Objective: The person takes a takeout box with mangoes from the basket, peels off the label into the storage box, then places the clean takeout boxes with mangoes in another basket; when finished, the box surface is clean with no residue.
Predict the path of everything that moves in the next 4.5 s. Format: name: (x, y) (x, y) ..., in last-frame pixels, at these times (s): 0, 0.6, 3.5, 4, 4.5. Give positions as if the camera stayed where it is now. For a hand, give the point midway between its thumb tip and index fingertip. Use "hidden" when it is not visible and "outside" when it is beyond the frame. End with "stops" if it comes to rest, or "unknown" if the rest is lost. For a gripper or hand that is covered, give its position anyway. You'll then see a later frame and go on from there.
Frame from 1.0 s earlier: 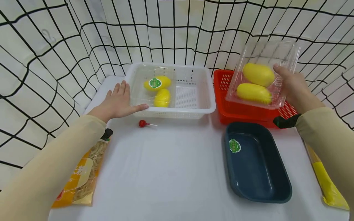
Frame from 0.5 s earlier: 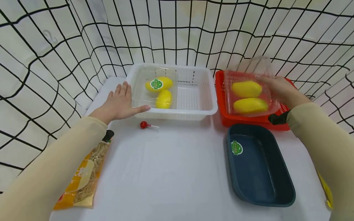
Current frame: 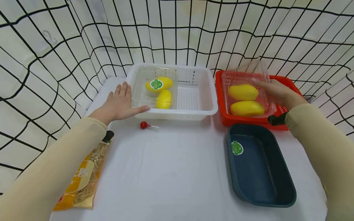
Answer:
right hand: (244, 83) (252, 84) unknown

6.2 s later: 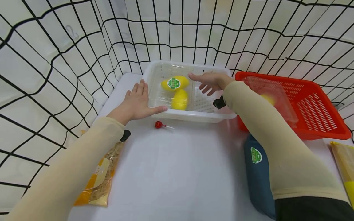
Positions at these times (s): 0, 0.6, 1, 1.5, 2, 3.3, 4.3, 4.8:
clear takeout box with mangoes: (172, 88) (172, 88) (173, 82) (172, 82) (181, 74) (208, 141) (204, 166) (204, 168)
round green label sticker: (174, 83) (173, 83) (171, 77) (171, 76) (182, 66) (210, 133) (205, 159) (205, 161)
right hand: (186, 80) (180, 83) (177, 72) (177, 73) (189, 64) (215, 133) (209, 155) (209, 159)

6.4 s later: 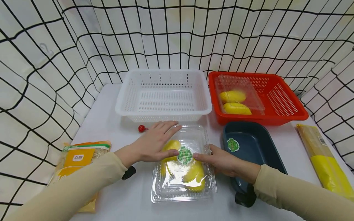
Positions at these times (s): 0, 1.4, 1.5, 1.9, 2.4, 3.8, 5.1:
left hand: (174, 139) (175, 143) (176, 144) (174, 144) (172, 145) (162, 153) unknown
right hand: (191, 151) (191, 152) (190, 152) (193, 151) (193, 162) (196, 153) (174, 158)

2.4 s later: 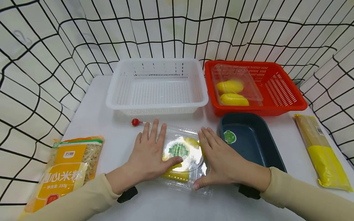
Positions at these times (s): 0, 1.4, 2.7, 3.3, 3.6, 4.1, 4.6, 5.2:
round green label sticker: (178, 151) (180, 147) (178, 148) (178, 150) (180, 149) (181, 149) (182, 149) (186, 149)
left hand: (166, 140) (156, 148) unknown
right hand: (188, 157) (191, 148) (168, 154) (168, 156) (166, 152) (167, 149) (168, 149) (182, 144)

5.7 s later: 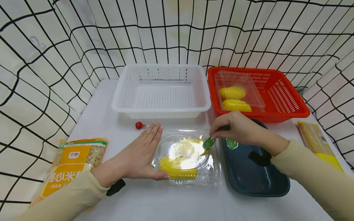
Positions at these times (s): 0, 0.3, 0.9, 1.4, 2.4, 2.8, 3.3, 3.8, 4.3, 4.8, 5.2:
round green label sticker: (209, 144) (228, 140) (237, 152) (236, 162) (234, 162) (234, 162) (236, 166) stops
right hand: (204, 139) (221, 134) (229, 145) (228, 153) (225, 154) (224, 152) (211, 136) (188, 146) unknown

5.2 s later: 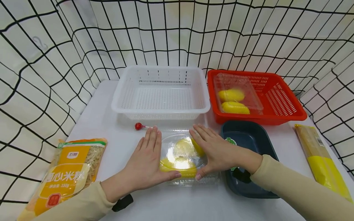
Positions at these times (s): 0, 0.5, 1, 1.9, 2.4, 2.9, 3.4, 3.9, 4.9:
clear takeout box with mangoes: (180, 157) (182, 157) (182, 158) (179, 166) (179, 163) (179, 161) stops
left hand: (164, 151) (164, 149) (156, 144) (157, 134) (153, 134) (159, 139) (160, 138) (158, 139) (127, 98)
right hand: (184, 152) (183, 138) (188, 135) (186, 137) (190, 140) (192, 140) (190, 138) stops

